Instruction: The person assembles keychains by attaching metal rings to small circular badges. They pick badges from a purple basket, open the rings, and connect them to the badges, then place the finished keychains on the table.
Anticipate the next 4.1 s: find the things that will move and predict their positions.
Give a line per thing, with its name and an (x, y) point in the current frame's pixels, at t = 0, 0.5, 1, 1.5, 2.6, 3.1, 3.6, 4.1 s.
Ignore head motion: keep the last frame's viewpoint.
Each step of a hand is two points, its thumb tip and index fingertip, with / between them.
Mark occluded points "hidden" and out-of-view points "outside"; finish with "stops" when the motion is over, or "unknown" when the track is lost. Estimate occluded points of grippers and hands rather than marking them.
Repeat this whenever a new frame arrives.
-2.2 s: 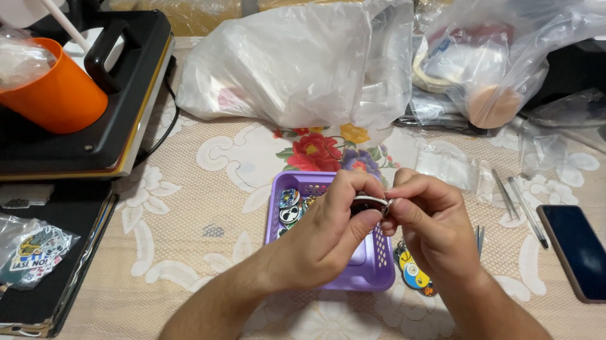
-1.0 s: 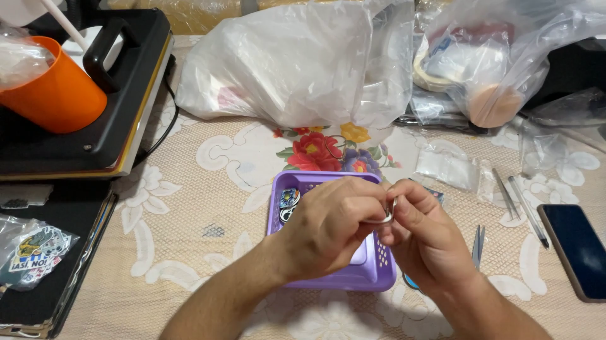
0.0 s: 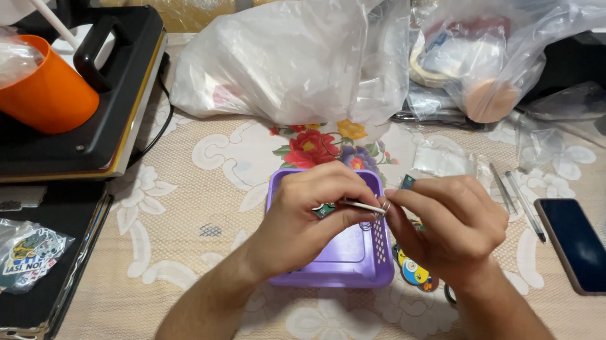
dark round badge with white edge: (364, 206) (364, 207) (384, 221) (386, 230) hidden hidden hidden (430, 265)
metal split ring: (385, 205) (387, 208) (404, 210) (405, 218) hidden hidden hidden hidden
left hand: (376, 212)/(377, 204) (377, 215)/(378, 206) (377, 228)/(390, 226) (379, 233)/(392, 234) (371, 224)/(370, 223) (335, 202)/(345, 197) (334, 192)/(353, 173) (354, 168)/(340, 155)
right hand: (387, 199)/(391, 195) (386, 198)/(392, 198) (396, 201)/(403, 210) (400, 205)/(410, 208) (373, 229)/(381, 229) (351, 213)/(355, 213) (360, 221)/(366, 219) (409, 205)/(398, 222)

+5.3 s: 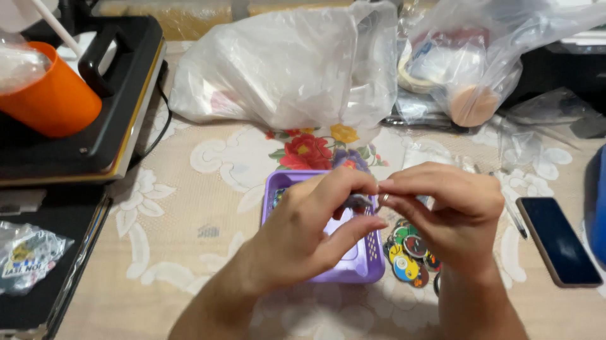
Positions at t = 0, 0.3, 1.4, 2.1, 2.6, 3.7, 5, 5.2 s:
dark green rectangular badge with red mark: (356, 201) (360, 208) (361, 218) (349, 213) (344, 269) (395, 257) hidden hidden
metal split ring: (383, 198) (380, 203) (372, 213) (371, 218) (362, 275) (417, 248) hidden hidden
left hand: (381, 222)/(373, 197) (367, 221)/(369, 198) (362, 223)/(356, 216) (365, 226)/(362, 220) (352, 274)/(353, 266) (338, 243)/(351, 228) (303, 223)/(309, 217) (303, 206)/(312, 195)
right hand: (380, 199)/(385, 187) (382, 203)/(381, 191) (379, 203)/(377, 199) (376, 215)/(378, 213) (368, 270)/(361, 257) (418, 249)/(414, 248) (325, 217)/(323, 213) (329, 218)/(336, 215)

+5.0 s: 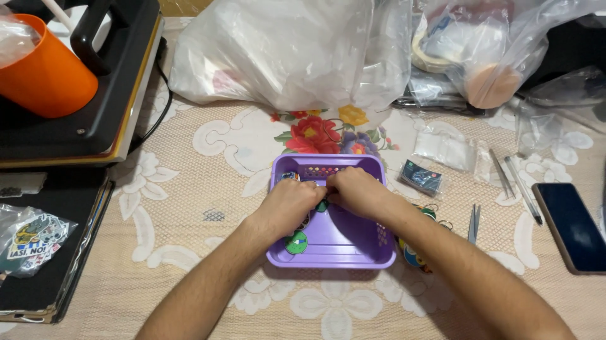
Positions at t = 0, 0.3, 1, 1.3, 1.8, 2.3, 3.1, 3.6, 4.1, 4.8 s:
round yellow and black badge: (319, 179) (319, 179) (346, 199) (347, 203) (347, 205) (351, 212) (355, 216) (363, 226) (370, 228) (355, 213)
metal split ring: hidden hidden (365, 203) (364, 208) (361, 208) (364, 214) (365, 215) (370, 222) stops
left hand: (310, 204)/(317, 197) (311, 186)/(321, 175) (345, 198)/(348, 189) (347, 209)/(351, 187) (350, 207)/(356, 196) (360, 216)/(359, 201) (364, 224)/(361, 210) (355, 232)/(359, 226) (368, 230)/(355, 241) (365, 217)/(365, 212)
right hand: (332, 198)/(331, 194) (338, 199)/(345, 196) (366, 216)/(366, 196) (366, 215)/(370, 205) (361, 214)/(363, 202) (366, 213)/(367, 205) (370, 217)/(369, 211) (376, 217)/(375, 214) (377, 218)/(375, 217) (370, 217)/(367, 214)

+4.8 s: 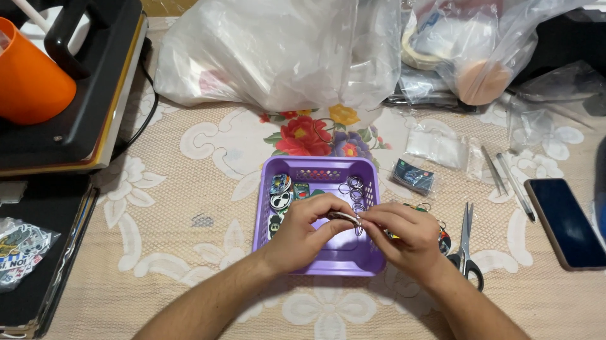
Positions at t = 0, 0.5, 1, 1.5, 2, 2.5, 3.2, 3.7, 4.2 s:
green tag-shaped badge: (317, 194) (317, 194) (317, 194) (317, 194) (317, 194) hidden hidden (318, 200) (337, 211)
metal split ring: hidden hidden hidden hidden hidden hidden hidden (351, 196) (357, 208)
left hand: (354, 222)/(354, 216) (356, 227)/(359, 222) (356, 227)/(358, 221) (356, 228)/(357, 223) outside (358, 220)/(369, 215) (314, 217)/(322, 199) (323, 205)/(317, 182) (346, 214)/(349, 204)
right hand: (359, 221)/(357, 218) (362, 218)/(356, 214) (360, 221)/(357, 220) (360, 217)/(362, 217) (405, 203)/(408, 213) (413, 225)/(417, 218) (345, 187)/(345, 197) (347, 201)/(351, 197) (363, 213)/(359, 199)

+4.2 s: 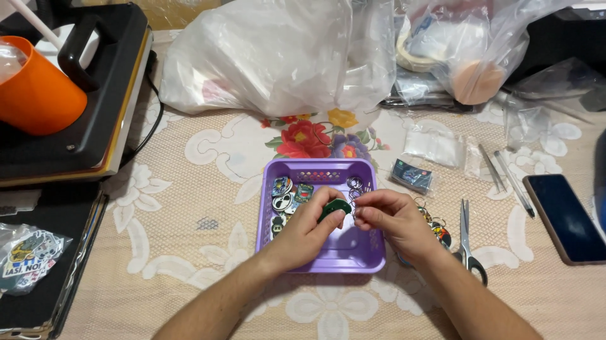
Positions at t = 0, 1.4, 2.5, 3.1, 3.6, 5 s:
green tag-shaped badge: (334, 210) (344, 228) (352, 208) (357, 214) (357, 215) (353, 219)
metal split ring: (355, 207) (362, 219) (369, 210) (368, 217) (368, 219) (365, 227)
left hand: (343, 211)/(346, 202) (367, 234)/(368, 231) (356, 213)/(357, 209) (359, 219)/(363, 213) (361, 219)/(366, 214) (360, 227)/(356, 224)
right hand: (361, 211)/(357, 198) (363, 218)/(363, 204) (373, 212)/(370, 206) (371, 211)/(368, 206) (371, 212)/(368, 209) (367, 220)/(362, 214)

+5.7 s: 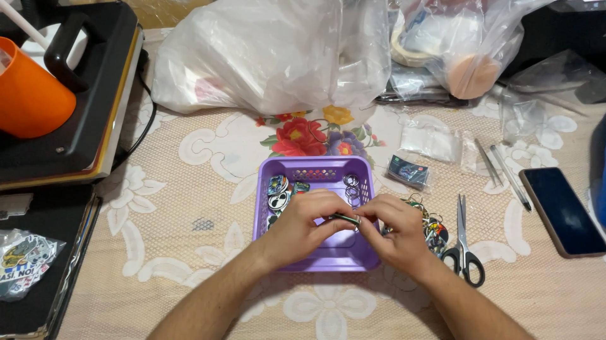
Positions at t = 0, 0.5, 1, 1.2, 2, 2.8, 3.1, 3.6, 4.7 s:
green tag-shaped badge: (343, 218) (343, 216) (383, 207) (426, 207) (476, 228) (476, 228) (476, 228) (476, 228) hidden
metal split ring: (359, 223) (357, 219) (384, 192) hidden hidden hidden hidden hidden hidden
yellow patterned badge: hidden hidden hidden hidden hidden hidden (307, 182) (304, 183) (321, 190)
metal split ring: hidden hidden (330, 210) (330, 210) (330, 210) (330, 210) hidden hidden (342, 192)
smartphone: (562, 212) (562, 212) (562, 212) (562, 212) (559, 197) (558, 204) stops
left hand: (357, 223)/(359, 218) (354, 221)/(356, 217) (351, 222)/(356, 198) (327, 213)/(332, 200) (295, 209)/(312, 206) (301, 189)/(323, 175) (304, 185)/(318, 173) (310, 190)/(316, 175) (323, 199)/(324, 172)
right hand: (356, 214)/(354, 219) (356, 214)/(356, 215) (389, 192)/(385, 199) (398, 197)/(400, 194) (540, 214)/(586, 188) (388, 212)/(386, 201) (336, 226)/(330, 226) (332, 211)/(326, 203) (349, 189)/(345, 183)

